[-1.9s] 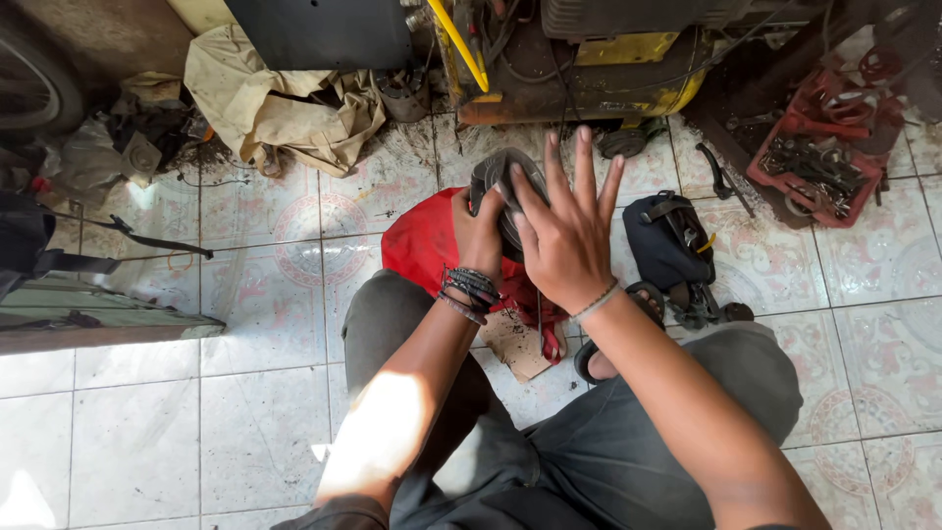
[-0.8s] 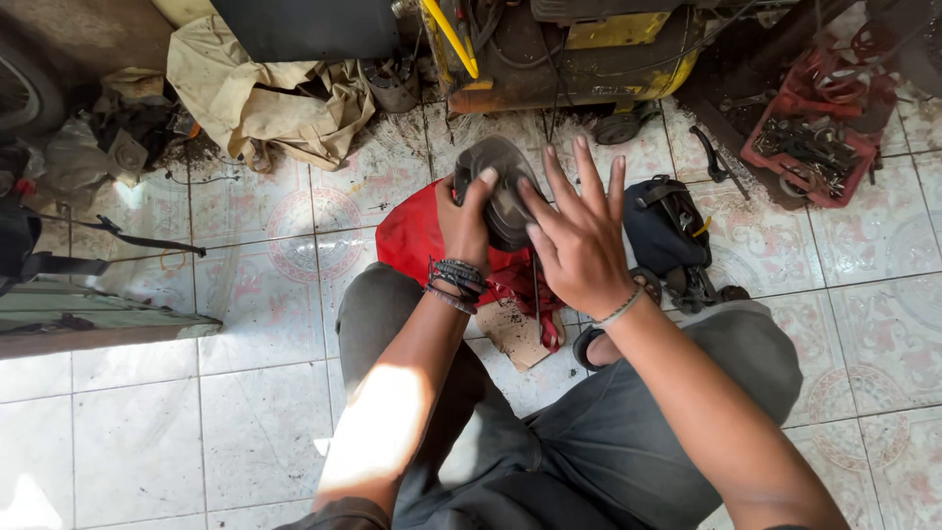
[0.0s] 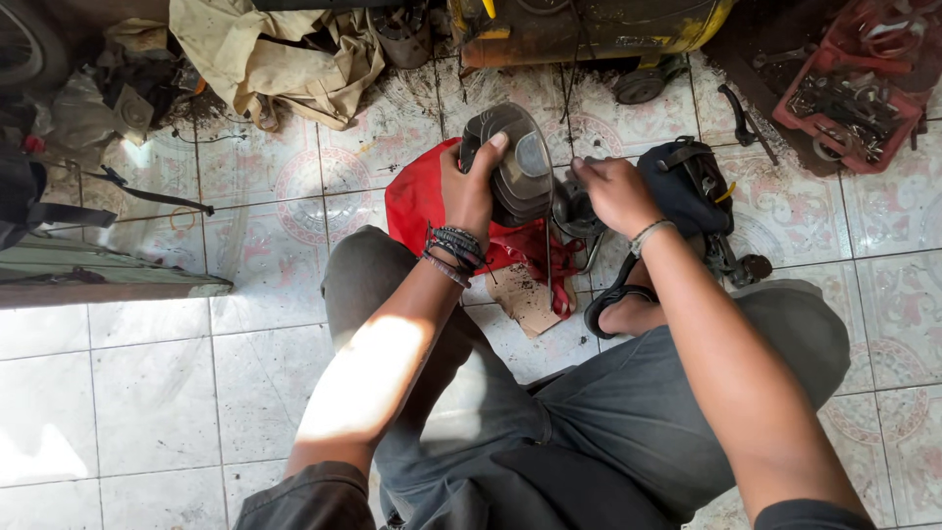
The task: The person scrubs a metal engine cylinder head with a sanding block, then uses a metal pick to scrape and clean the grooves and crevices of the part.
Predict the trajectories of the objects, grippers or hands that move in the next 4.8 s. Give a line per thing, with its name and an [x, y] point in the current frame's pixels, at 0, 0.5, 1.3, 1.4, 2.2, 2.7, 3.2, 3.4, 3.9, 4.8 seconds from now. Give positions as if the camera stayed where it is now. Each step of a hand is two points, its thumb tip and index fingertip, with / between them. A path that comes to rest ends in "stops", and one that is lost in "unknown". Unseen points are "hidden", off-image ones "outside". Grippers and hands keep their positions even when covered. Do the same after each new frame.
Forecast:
finned metal cylinder head: [508, 162] [516, 163] [511, 149] [513, 142] [487, 129] [493, 131] [488, 128] [490, 129] [495, 132] [498, 138]
long metal pick: [549, 258] [566, 251] hidden hidden [515, 100] [518, 91] [507, 80] [501, 62] [517, 68] [519, 65]
left hand: [510, 143]/[477, 148] [514, 146]/[480, 144] [490, 132]/[474, 136] [493, 123]/[474, 130] [483, 110]/[447, 130] [490, 113]/[451, 131] [483, 111]/[443, 129] [483, 114]/[447, 133] [494, 118]/[448, 133] [504, 124]/[455, 134]
right hand: [575, 170]/[566, 189] [563, 251]/[577, 253] [578, 228]/[573, 214] [579, 205]/[573, 184] [576, 181]/[545, 146] [574, 184]/[546, 136] [569, 177]/[540, 131] [559, 169]/[531, 117] [564, 175]/[538, 121] [563, 171]/[538, 118]

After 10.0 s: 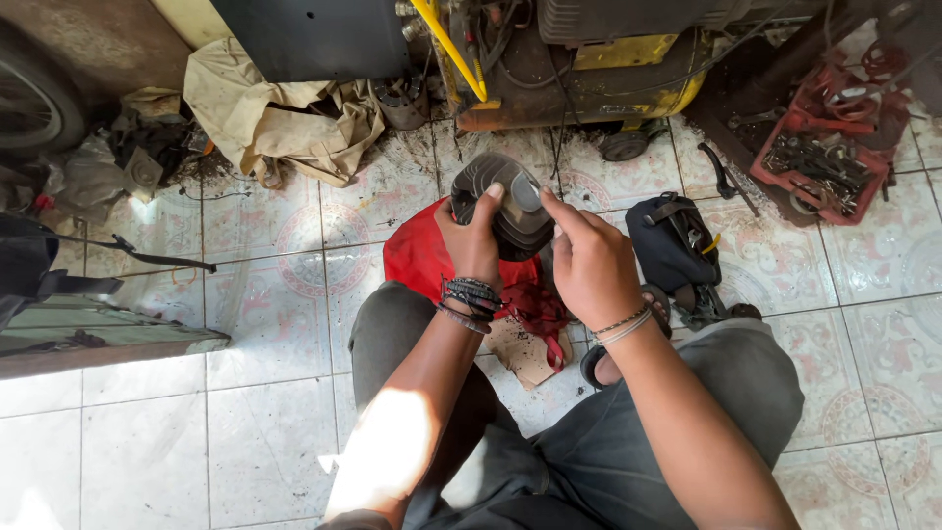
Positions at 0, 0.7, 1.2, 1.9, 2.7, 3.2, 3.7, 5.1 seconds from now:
long metal pick: [537, 190] [547, 207] [541, 190] [546, 207] [551, 208] [548, 198] [549, 188] [541, 186]
left hand: [499, 194]/[462, 203] [500, 194]/[459, 201] [510, 199]/[463, 200] [508, 199]/[459, 197] [511, 199]/[464, 197] [513, 197]/[466, 195] [517, 197]/[469, 194] [503, 194]/[464, 205]

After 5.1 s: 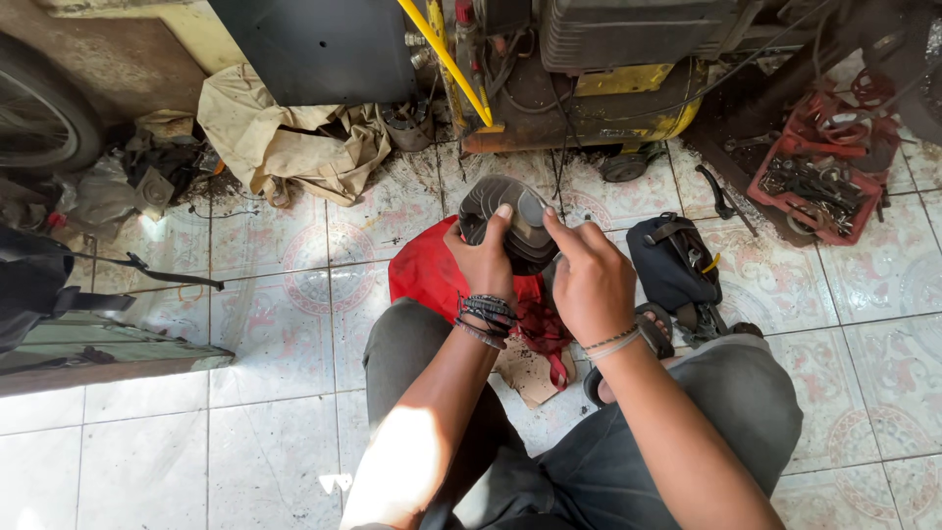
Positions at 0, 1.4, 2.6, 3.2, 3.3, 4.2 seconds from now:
finned metal cylinder head: [509, 224] [503, 223] [501, 222] [502, 219] [501, 218] [538, 230]
long metal pick: [545, 208] [543, 212] [583, 240] [560, 251] [574, 246] [590, 215]
left hand: [507, 214]/[469, 225] [506, 214]/[459, 222] [484, 206]/[465, 221] [498, 208]/[462, 222] [497, 208]/[458, 221] [530, 220]/[495, 216]
right hand: [575, 263]/[549, 220] [573, 271]/[549, 224] [593, 261]/[573, 228] [566, 266]/[548, 242] [586, 262]/[569, 241] [598, 234]/[593, 211]

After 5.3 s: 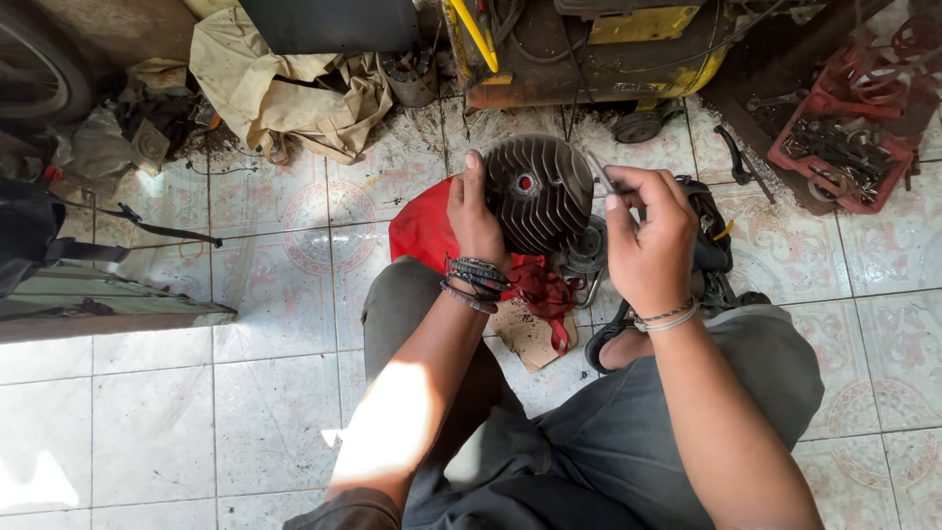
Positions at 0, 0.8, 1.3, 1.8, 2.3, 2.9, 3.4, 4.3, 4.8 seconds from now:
finned metal cylinder head: [536, 193] [547, 202] [557, 207] [557, 207] [561, 206] [561, 208] [566, 211] stops
long metal pick: [605, 180] [678, 223] [700, 234] [704, 234] [703, 233] [700, 234] [712, 235] [712, 220] [646, 179]
left hand: [475, 165]/[491, 189] [495, 174]/[503, 190] [518, 177]/[521, 195] [510, 177]/[517, 194] [507, 176]/[517, 198] [506, 175]/[516, 199] [519, 178]/[526, 203] [523, 179]/[531, 196] [508, 173]/[549, 185]
right hand: [619, 201]/[613, 177] [629, 219]/[596, 204] [622, 226]/[611, 218] [626, 222]/[615, 216] [625, 223]/[611, 213] [627, 226]/[609, 215] [629, 238]/[614, 227] [627, 230]/[610, 224] [661, 189]/[660, 181]

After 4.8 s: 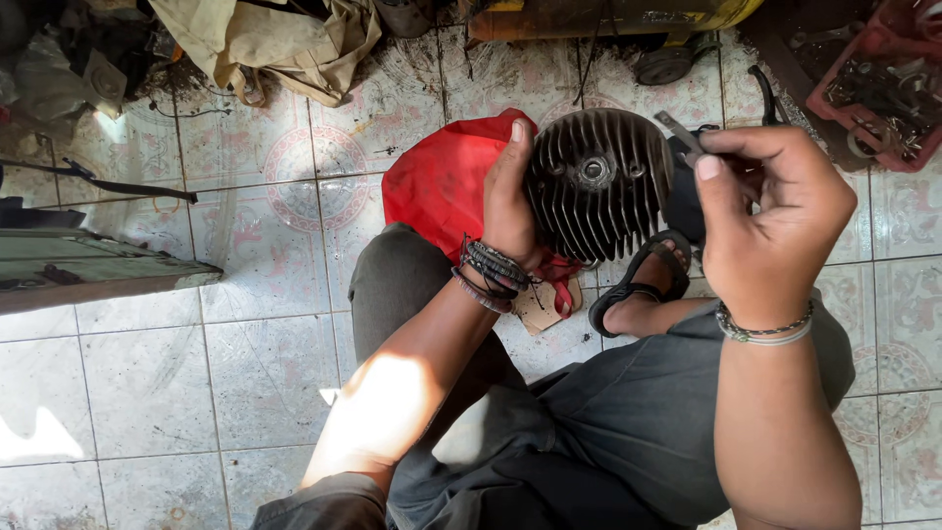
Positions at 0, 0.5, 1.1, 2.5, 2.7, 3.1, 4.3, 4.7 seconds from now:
finned metal cylinder head: [596, 183] [601, 175] [614, 177] [655, 189] [655, 187] [652, 183] [594, 168] [595, 175]
long metal pick: [696, 149] [682, 124] [701, 99] [796, 195] [800, 192] [797, 173] [733, 227] [721, 234]
left hand: [523, 133]/[571, 149] [515, 128]/[559, 144] [520, 128]/[582, 159] [544, 134]/[618, 145] [545, 133]/[615, 142] [542, 131]/[615, 141] [525, 124]/[528, 171] [537, 131]/[542, 178]
right hand: [715, 162]/[714, 151] [698, 141]/[706, 131] [714, 124]/[730, 112] [796, 206]/[768, 218] [802, 204]/[767, 230] [795, 186]/[756, 212] [657, 190]/[651, 182] [640, 194]/[651, 198]

